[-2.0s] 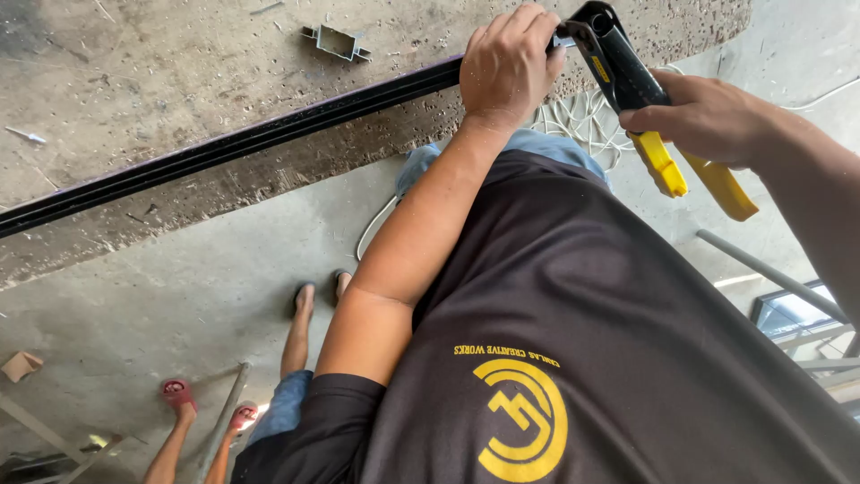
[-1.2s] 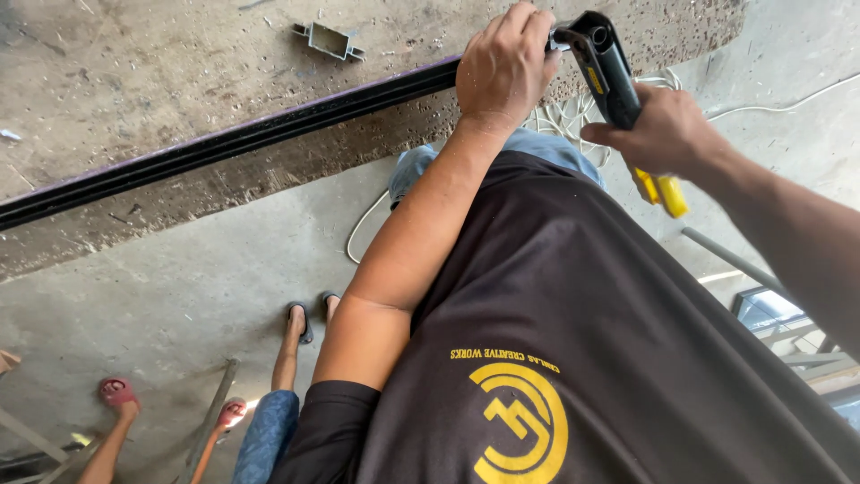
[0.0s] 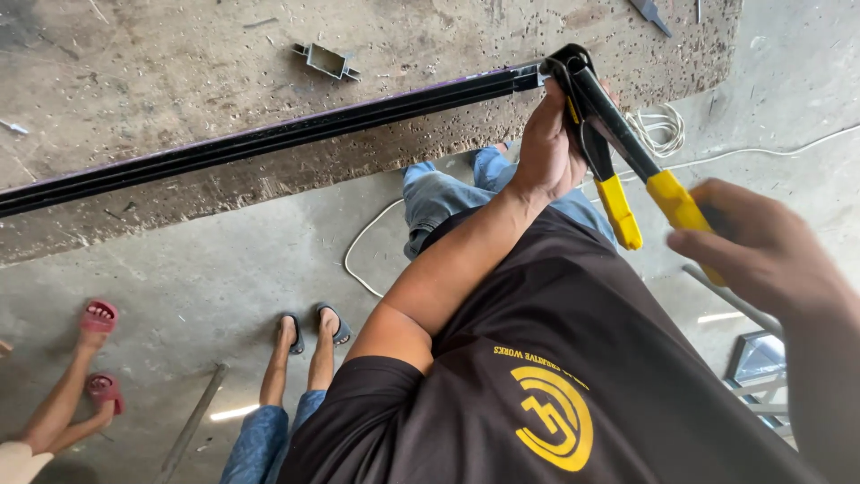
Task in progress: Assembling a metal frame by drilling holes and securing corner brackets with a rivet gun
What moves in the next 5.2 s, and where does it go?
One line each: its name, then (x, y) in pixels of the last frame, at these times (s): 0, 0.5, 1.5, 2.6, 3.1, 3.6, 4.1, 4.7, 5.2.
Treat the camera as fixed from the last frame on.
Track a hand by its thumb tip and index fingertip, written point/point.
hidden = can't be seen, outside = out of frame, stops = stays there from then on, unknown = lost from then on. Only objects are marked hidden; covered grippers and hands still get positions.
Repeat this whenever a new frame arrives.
rivet gun with yellow handles: (611, 145) (609, 141) (613, 157) (843, 127) hidden hidden hidden hidden hidden
long black aluminum profile with corner bracket: (275, 137) (275, 137) (275, 137) (275, 137) (275, 137) (287, 128) (288, 119) (306, 116) (310, 115)
left hand: (549, 81)/(600, 80) (561, 77)/(614, 88) (569, 100)/(610, 107) (833, 223)/outside (521, 122)/(507, 103) (558, 72)/(564, 45) (552, 65)/(557, 43) stops
right hand: (670, 237)/(678, 230) (617, 218)/(630, 213) (624, 237)/(622, 225) (823, 202)/(850, 124) unknown

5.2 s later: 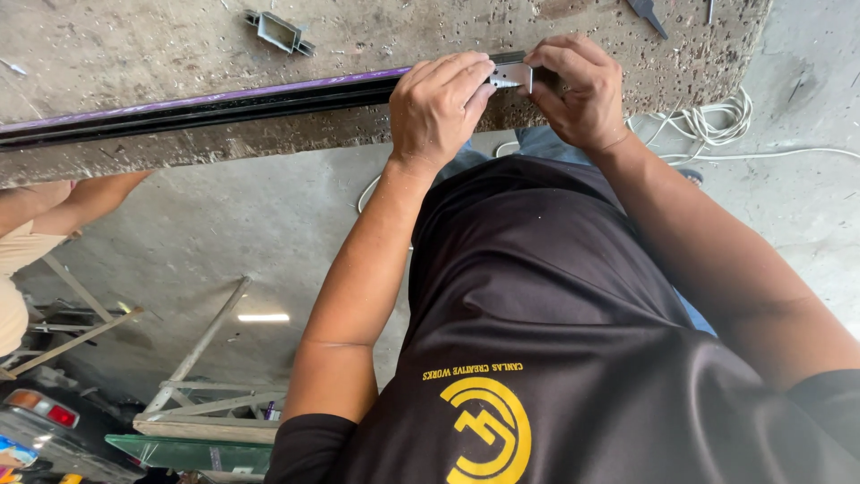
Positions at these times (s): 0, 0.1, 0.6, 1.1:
right hand: (522, 78)/(531, 60) (510, 98)/(537, 54) (515, 87)/(529, 59) (513, 79)/(528, 64)

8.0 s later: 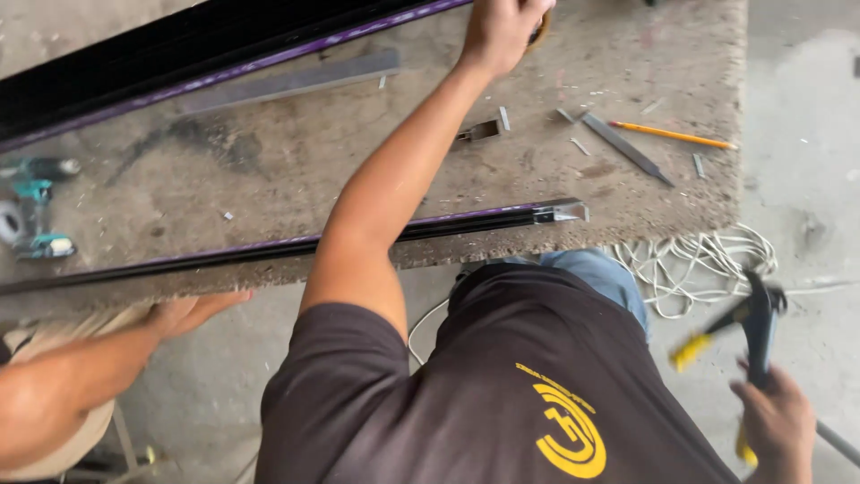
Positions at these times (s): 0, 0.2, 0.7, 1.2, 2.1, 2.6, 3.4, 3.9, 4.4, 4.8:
rivet gun with yellow handles: (752, 336) (734, 284) (779, 366) (789, 406) (613, 319) (594, 304) (584, 292) (579, 288) (594, 294) (592, 297)
silver blind rivet: hidden hidden (788, 388) (710, 299) hidden hidden hidden hidden hidden hidden
right hand: (741, 385)/(744, 363) (704, 334)/(721, 298) (725, 372)/(744, 386) (728, 406)/(749, 416) (634, 370)/(615, 345) (613, 356)/(597, 332) (597, 359)/(606, 342) (588, 352)/(604, 337) (588, 358)/(611, 327) (576, 350)/(585, 323)

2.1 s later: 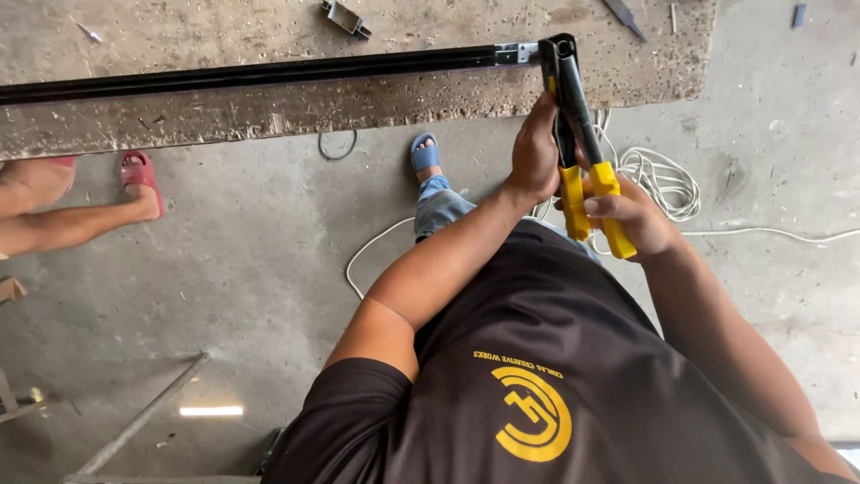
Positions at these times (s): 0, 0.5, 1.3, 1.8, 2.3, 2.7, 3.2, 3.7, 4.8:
rivet gun with yellow handles: (578, 141) (556, 134) (546, 121) (542, 114) (559, 119) (556, 120) (575, 101) (767, 90) outside
long black aluminum profile with corner bracket: (262, 74) (262, 74) (262, 74) (262, 74) (262, 74) (262, 74) (262, 74) (262, 74) (271, 20)
left hand: (548, 94)/(571, 113) (532, 90)/(551, 110) (524, 64)/(556, 93) (518, 60)/(554, 88) (526, 65)/(559, 92) (512, 59)/(556, 82) (542, 49)/(587, 70) outside (519, 51)/outside
right hand: (592, 209)/(572, 191) (569, 204)/(553, 187) (551, 214)/(560, 202) (542, 204)/(558, 198) (544, 201)/(568, 179) (529, 208)/(539, 188) (573, 196)/(577, 179) (655, 184)/(671, 185) unknown

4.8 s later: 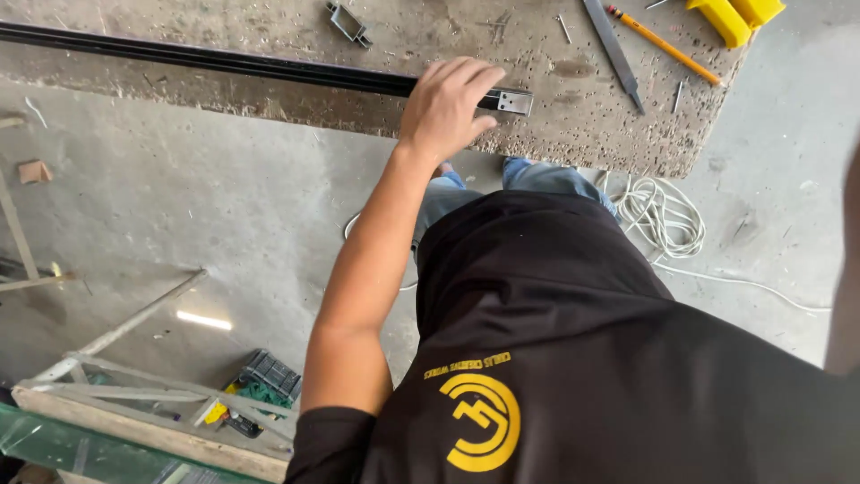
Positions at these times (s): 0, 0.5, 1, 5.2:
rivet gun with yellow handles: (732, 13) hidden hidden (636, 197)
long black aluminum profile with corner bracket: (249, 65) (251, 90) (234, 98) (191, 86)
blue-gray corded drill: hidden (613, 202) (550, 147) hidden
left hand: (492, 123)/(501, 76) (485, 126)/(515, 92) (482, 105)/(510, 103) unknown

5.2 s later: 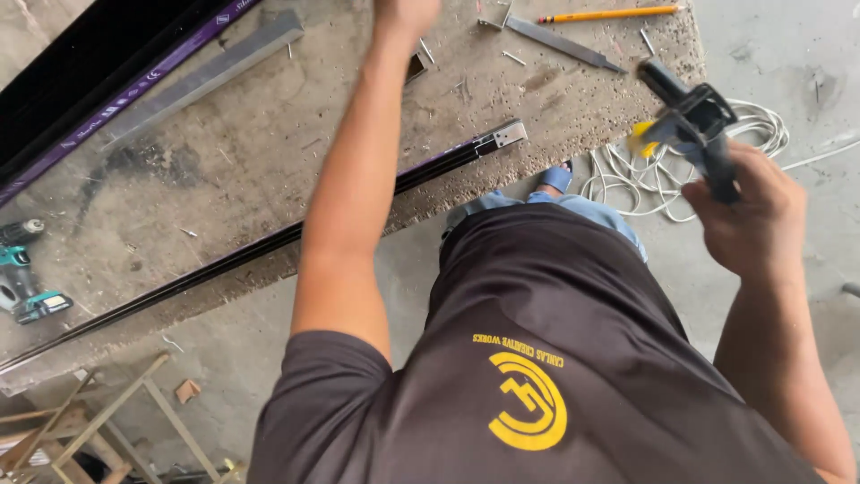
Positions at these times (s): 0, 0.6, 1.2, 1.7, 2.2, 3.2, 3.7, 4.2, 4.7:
rivet gun with yellow handles: (696, 132) (731, 175) (729, 184) (589, 201) (607, 204) (547, 197) (538, 186) (549, 188) (547, 198)
silver blind rivet: hidden (694, 185) (624, 166) hidden hidden hidden hidden hidden hidden
right hand: (692, 187)/(704, 167) (698, 225)/(704, 192) (722, 220)/(729, 205) (631, 253)/(605, 190) (648, 281)/(612, 228) (564, 271)/(573, 246) (563, 258)/(566, 245) (564, 258)/(569, 244) (564, 264)/(565, 254)

